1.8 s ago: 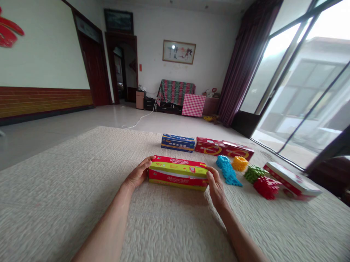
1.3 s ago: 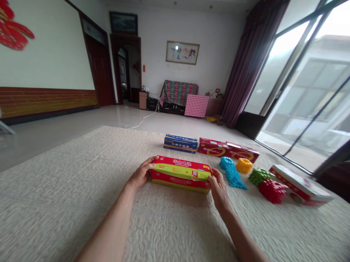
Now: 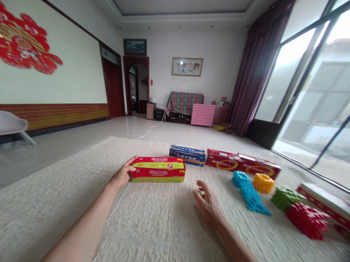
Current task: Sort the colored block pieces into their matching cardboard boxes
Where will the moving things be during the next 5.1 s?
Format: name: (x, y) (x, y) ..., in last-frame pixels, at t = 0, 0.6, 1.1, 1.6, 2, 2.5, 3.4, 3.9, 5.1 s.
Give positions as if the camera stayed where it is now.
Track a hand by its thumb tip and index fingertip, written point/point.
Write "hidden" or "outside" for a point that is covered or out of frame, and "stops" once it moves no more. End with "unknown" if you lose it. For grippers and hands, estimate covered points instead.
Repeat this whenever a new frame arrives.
red and lime-green cardboard box: (158, 170) (154, 163) (146, 157) (149, 150) stops
blue cardboard box: (187, 154) (187, 154) (187, 154) (187, 154) (187, 154) (187, 155) (196, 194) (200, 210) (208, 203)
left hand: (135, 169)/(139, 157) (148, 171)/(151, 165) (152, 175)/(156, 168) (154, 166)/(156, 160) (155, 164)/(158, 162) (175, 155)/(179, 150) (183, 186)/(187, 189) (189, 205)/(194, 198) (193, 192)/(193, 185)
right hand: (194, 190)/(195, 183) (175, 186)/(175, 174) (167, 176)/(166, 167) (165, 170)/(165, 161) (165, 169)/(164, 164) (194, 161)/(192, 156) (214, 194)/(211, 194) (218, 206)/(220, 217) (226, 197)/(221, 196)

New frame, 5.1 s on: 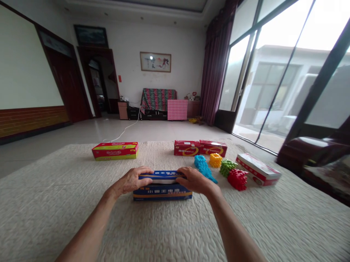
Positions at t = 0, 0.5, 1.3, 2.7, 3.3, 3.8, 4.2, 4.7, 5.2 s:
blue cardboard box: (162, 186) (164, 187) (166, 183) (169, 178) (171, 173) (170, 172) stops
left hand: (151, 181)/(154, 174) (149, 170)/(148, 163) (146, 164)/(147, 161) (151, 172)/(156, 165) (148, 164)/(158, 163) (153, 162)/(157, 161) (151, 162)/(158, 162) (152, 162)/(158, 162) (155, 160)/(158, 161)
right hand: (179, 178)/(177, 178) (182, 164)/(182, 162) (189, 156)/(193, 150) (195, 170)/(192, 164) (197, 168)/(195, 164) (195, 164)/(193, 164) (197, 165)/(193, 165) (198, 167)/(193, 166) (196, 168)/(194, 163)

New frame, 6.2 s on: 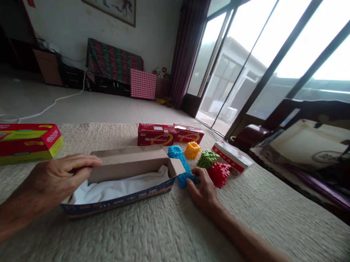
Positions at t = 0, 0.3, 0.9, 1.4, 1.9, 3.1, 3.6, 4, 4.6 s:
blue cardboard box: (121, 186) (122, 184) (120, 187) (119, 184) (128, 174) (132, 171) (132, 171) (122, 175) (121, 176)
solid blue square block piece: hidden hidden hidden hidden (183, 171) (174, 197) (166, 215) (138, 171) (92, 177)
blue triangular block piece: (191, 179) (186, 180) (186, 187) stops
left hand: (90, 170)/(99, 165) (89, 169)/(99, 165) (89, 169)/(96, 163) (87, 167)/(94, 163) (98, 158)/(105, 157) (97, 158)/(108, 158) (95, 158)/(107, 157) (91, 158)/(105, 158) (89, 159)/(106, 159)
right hand: (190, 179)/(192, 172) (191, 181)/(192, 174) (198, 187)/(192, 184) (192, 176)/(190, 171) (189, 174)/(190, 166) (175, 206)/(167, 191) (176, 227)/(160, 208) (144, 182)/(135, 164) (113, 167)/(108, 156)

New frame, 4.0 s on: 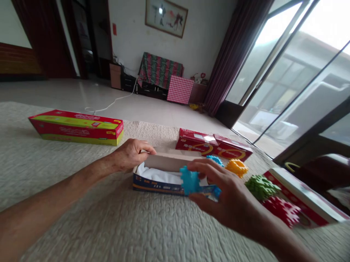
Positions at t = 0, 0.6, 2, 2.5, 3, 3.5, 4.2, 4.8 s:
solid blue square block piece: (189, 180) (148, 172) stops
blue square block piece with window holes: hidden hidden (230, 177) (174, 168) (171, 176) stops
right hand: (195, 195)/(188, 173) (166, 169)/(163, 158) (229, 168)/(233, 167) (167, 167)/(174, 163) (200, 158)/(205, 167) (220, 179)/(227, 179) (215, 187)/(220, 183) (190, 167)/(187, 175)

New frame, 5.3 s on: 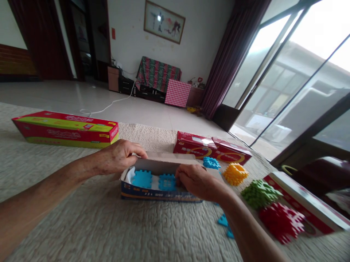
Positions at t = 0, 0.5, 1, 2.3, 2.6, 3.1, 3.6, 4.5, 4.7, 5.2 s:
blue cardboard box: (161, 182) (162, 182) (160, 183) (162, 181) (163, 183) (163, 183) (163, 183) (149, 184) (150, 183) (152, 184)
blue square frame block piece: hidden hidden (221, 194) (194, 173) (189, 184) (188, 185) (187, 188) (180, 187) stops
blue square block piece with rounded hole: hidden hidden hidden hidden hidden hidden hidden (203, 162) (199, 162) (224, 163)
left hand: (135, 159)/(147, 162) (136, 159)/(147, 163) (137, 159)/(145, 162) (138, 159)/(147, 164) (138, 160)/(147, 164) (137, 160)/(148, 165) (137, 161)/(148, 165) (132, 159)/(136, 165) (132, 159)/(138, 165) (127, 158)/(137, 164)

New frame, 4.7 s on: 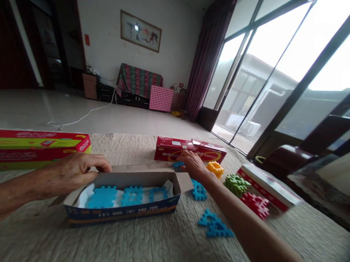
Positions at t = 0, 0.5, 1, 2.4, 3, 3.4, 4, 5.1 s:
blue cardboard box: (124, 197) (126, 198) (124, 196) (125, 197) (128, 197) (131, 198) (130, 199) (134, 198)
blue square block piece with rounded hole: (180, 165) (198, 163) (198, 227) (110, 187) (105, 199) stops
blue square block piece with cutouts: hidden hidden hidden hidden hidden (199, 190) (198, 188) (138, 190)
left hand: (100, 174)/(108, 180) (94, 173)/(108, 178) (97, 174)/(108, 175) (89, 174)/(108, 176) (91, 176)/(106, 178) (99, 177)/(106, 181) (100, 176)/(108, 178) (94, 178)/(108, 180)
right hand: (183, 167)/(177, 163) (201, 165)/(194, 161) (203, 244)/(192, 222) (101, 199)/(93, 177) (159, 168)/(156, 163) (210, 172)/(207, 169) (195, 195)/(201, 178) (149, 198)/(136, 183)

